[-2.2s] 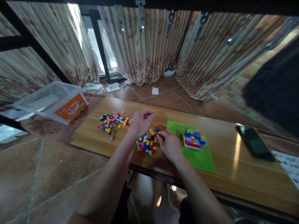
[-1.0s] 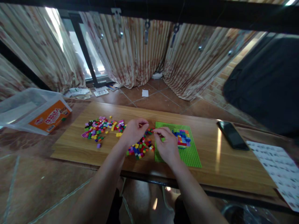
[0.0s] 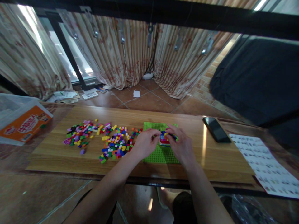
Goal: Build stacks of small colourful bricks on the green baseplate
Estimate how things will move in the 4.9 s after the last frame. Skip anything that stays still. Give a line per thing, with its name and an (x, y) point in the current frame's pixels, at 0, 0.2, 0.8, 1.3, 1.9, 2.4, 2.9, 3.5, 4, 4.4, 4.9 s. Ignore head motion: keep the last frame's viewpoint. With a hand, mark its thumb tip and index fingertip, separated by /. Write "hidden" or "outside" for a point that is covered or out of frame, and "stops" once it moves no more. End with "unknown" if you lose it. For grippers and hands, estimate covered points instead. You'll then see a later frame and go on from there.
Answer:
left hand: (158, 137)/(162, 136) (159, 138)/(162, 136) (158, 138)/(161, 137) (154, 136)/(157, 135) (135, 123)/(138, 122) (133, 122)/(136, 122) (132, 123)/(136, 123) (124, 120)/(128, 119) (120, 120)/(125, 120) (117, 121)/(122, 122) (118, 122)/(123, 123)
right hand: (169, 135)/(166, 124) (170, 135)/(168, 124) (167, 131)/(169, 126) (165, 132)/(168, 127) (176, 128)/(174, 126) (166, 131)/(169, 127) (165, 131)/(168, 127) (156, 134)/(154, 131) (130, 144)/(125, 142) (130, 142)/(126, 140) (132, 142)/(130, 138)

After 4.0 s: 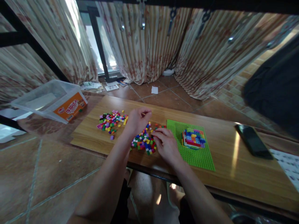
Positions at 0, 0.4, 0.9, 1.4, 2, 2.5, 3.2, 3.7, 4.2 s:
small black brick: hidden hidden (155, 133) (152, 135) (183, 125) (204, 134) (196, 135) stops
left hand: (150, 113)/(153, 114) (147, 114)/(151, 115) (148, 115)/(152, 116) (149, 115)/(152, 116) (168, 126)/(171, 125) (183, 135)/(185, 135) (187, 136)/(189, 135) (187, 136)/(189, 135) (182, 134)/(185, 134)
right hand: (155, 137)/(150, 134) (154, 136)/(150, 133) (156, 136)/(154, 132) (153, 136)/(151, 136) (187, 127)/(184, 125) (211, 134)/(204, 134) (201, 136)/(198, 137) stops

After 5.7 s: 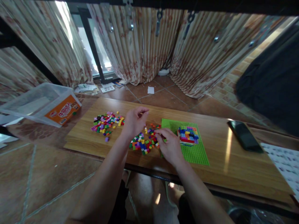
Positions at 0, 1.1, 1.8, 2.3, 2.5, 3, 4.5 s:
small lavender brick: hidden (153, 127) (164, 131) (175, 128) (183, 127) (196, 128) (189, 131)
left hand: (147, 113)/(150, 112) (148, 119)/(150, 122) (164, 128)/(164, 133) (146, 136)/(149, 137) (147, 134)/(151, 137) (155, 138)/(158, 140) (176, 139)/(182, 129)
right hand: (157, 135)/(152, 134) (153, 129)/(151, 126) (164, 129)/(165, 129) (176, 128)/(174, 126) (182, 129)/(183, 127) (199, 131)/(197, 129) (193, 129)/(191, 129)

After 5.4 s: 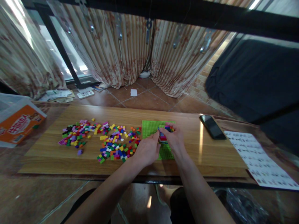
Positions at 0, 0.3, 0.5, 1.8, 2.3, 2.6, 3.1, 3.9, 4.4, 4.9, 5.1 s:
left hand: (159, 145)/(160, 132) (154, 141)/(156, 131) (140, 131)/(144, 125) (134, 130)/(136, 125) (137, 131)/(140, 127) (137, 131)/(140, 128) (137, 132)/(140, 129) (138, 131)/(141, 129) (138, 132)/(141, 130) (139, 132)/(142, 129) (145, 136)/(148, 128)
right hand: (160, 127)/(164, 124) (167, 125)/(169, 122) (179, 124)/(177, 122) (159, 133)/(155, 132) (165, 131)/(162, 132) (165, 131)/(162, 132) (164, 131)/(161, 132) (165, 131)/(161, 133) (164, 131)/(161, 132) (164, 132)/(161, 133) (165, 131)/(162, 130)

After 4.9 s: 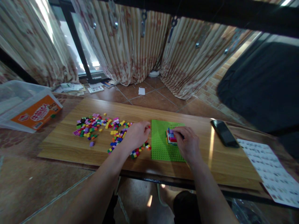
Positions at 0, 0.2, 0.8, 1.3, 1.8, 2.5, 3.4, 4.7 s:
left hand: (149, 130)/(152, 127) (155, 134)/(158, 127) (166, 144)/(173, 132) (163, 143)/(171, 132) (164, 143)/(171, 132) (164, 144)/(172, 131) (164, 143)/(171, 131) (170, 132)/(170, 128)
right hand: (175, 132)/(172, 133) (176, 132)/(173, 130) (177, 132)/(172, 122) (176, 131)/(171, 122) (176, 130)/(171, 122) (177, 132)/(177, 126) (177, 131)/(169, 123) (181, 131)/(178, 123)

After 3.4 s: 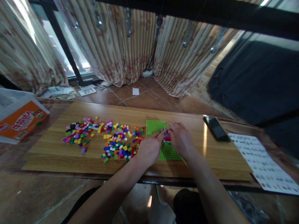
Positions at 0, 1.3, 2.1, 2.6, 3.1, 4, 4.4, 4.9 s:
small dark purple brick: hidden hidden hidden hidden (166, 131) (166, 131) (160, 133) (132, 139)
left hand: (159, 144)/(165, 131) (164, 133)/(164, 128) (165, 132)/(165, 128) (166, 133)/(166, 129) (167, 135)/(167, 131) (167, 135)/(167, 131) (153, 128)/(154, 124) (120, 121)/(122, 118)
right hand: (171, 130)/(163, 123) (174, 131)/(172, 123) (171, 130)/(163, 123) (170, 131)/(163, 126) (170, 130)/(163, 125) (172, 130)/(167, 127) (162, 134)/(160, 130) (134, 139)/(131, 138)

